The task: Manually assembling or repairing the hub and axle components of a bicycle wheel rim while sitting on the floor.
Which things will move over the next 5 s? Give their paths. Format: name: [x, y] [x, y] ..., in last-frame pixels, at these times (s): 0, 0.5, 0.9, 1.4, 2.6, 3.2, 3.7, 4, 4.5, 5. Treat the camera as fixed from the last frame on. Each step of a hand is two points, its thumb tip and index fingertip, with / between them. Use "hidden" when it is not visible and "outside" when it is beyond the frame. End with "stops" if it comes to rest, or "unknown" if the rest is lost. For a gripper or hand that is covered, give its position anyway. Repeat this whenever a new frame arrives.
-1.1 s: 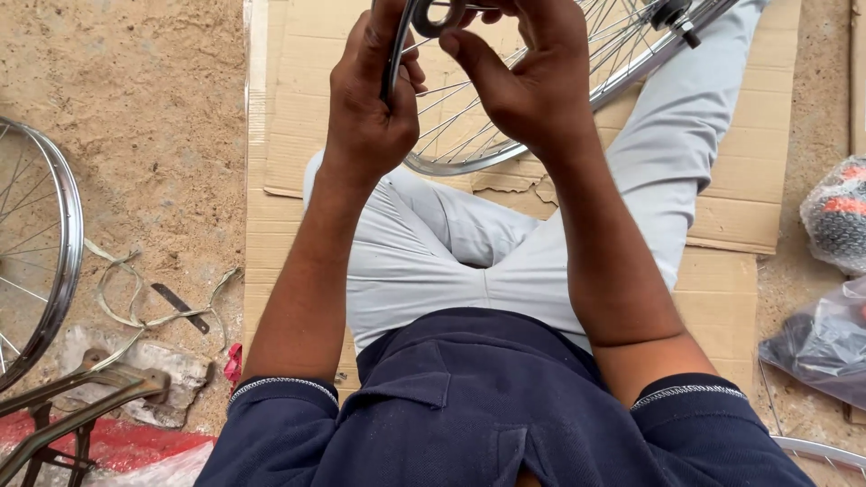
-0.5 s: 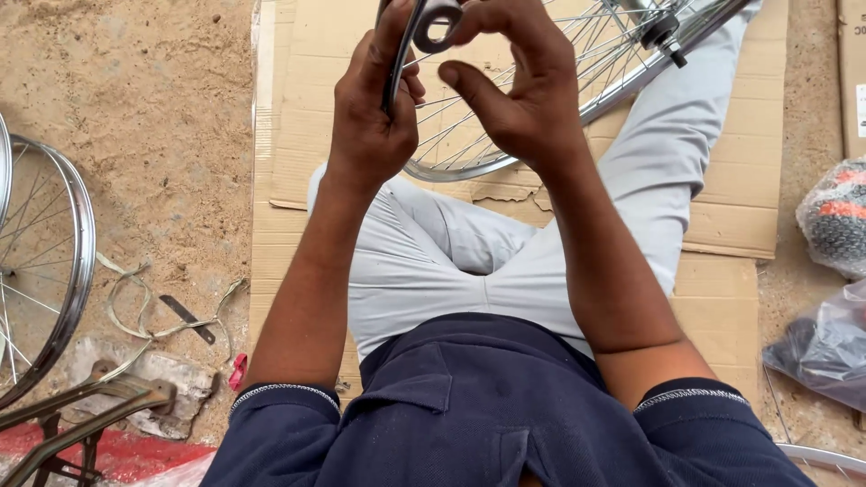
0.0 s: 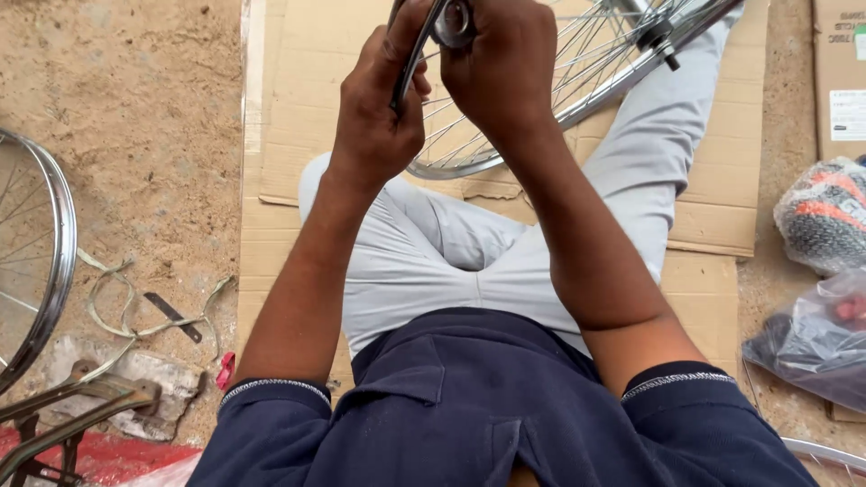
chrome spoked bicycle wheel: [558, 66] [562, 72] [572, 62] [569, 72] [551, 64] [554, 60] [553, 68] [559, 68] [566, 61] [582, 60]
round metal spoke wrench: [453, 20] [455, 37] [460, 26] hidden [413, 30] [421, 13] [416, 30] [430, 33] [438, 26] [519, 38]
left hand: [406, 82]/[416, 5] [404, 90]/[416, 14] [414, 85]/[429, 16] [441, 83]/[437, 10] [390, 83]/[384, 11] [389, 83]/[389, 12] [398, 77]/[393, 8] [407, 77]/[400, 19] [403, 77]/[403, 8] [440, 92]/[438, 32]

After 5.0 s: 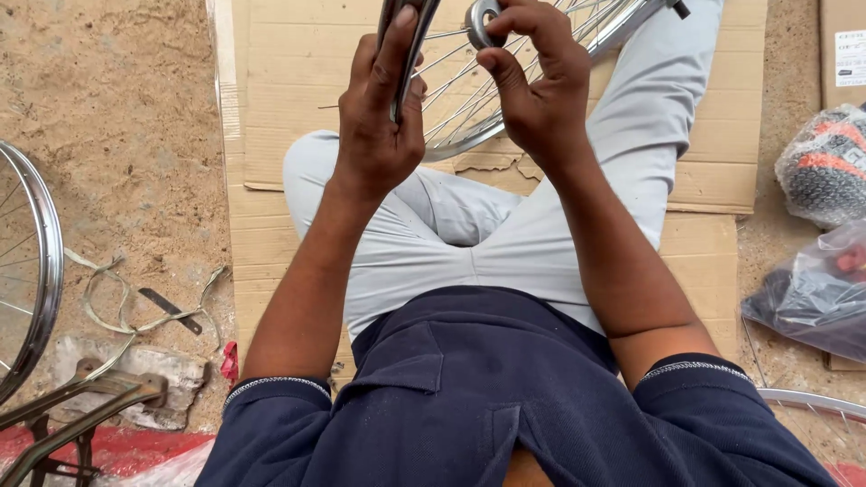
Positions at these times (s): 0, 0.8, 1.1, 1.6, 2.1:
round metal spoke wrench: [484, 23] [441, 44] [433, 49] [433, 42] [435, 49]
right hand: [465, 66]/[482, 40] [432, 42]/[442, 36] [415, 42]/[439, 31] [423, 26]/outside [419, 46]/[428, 11]

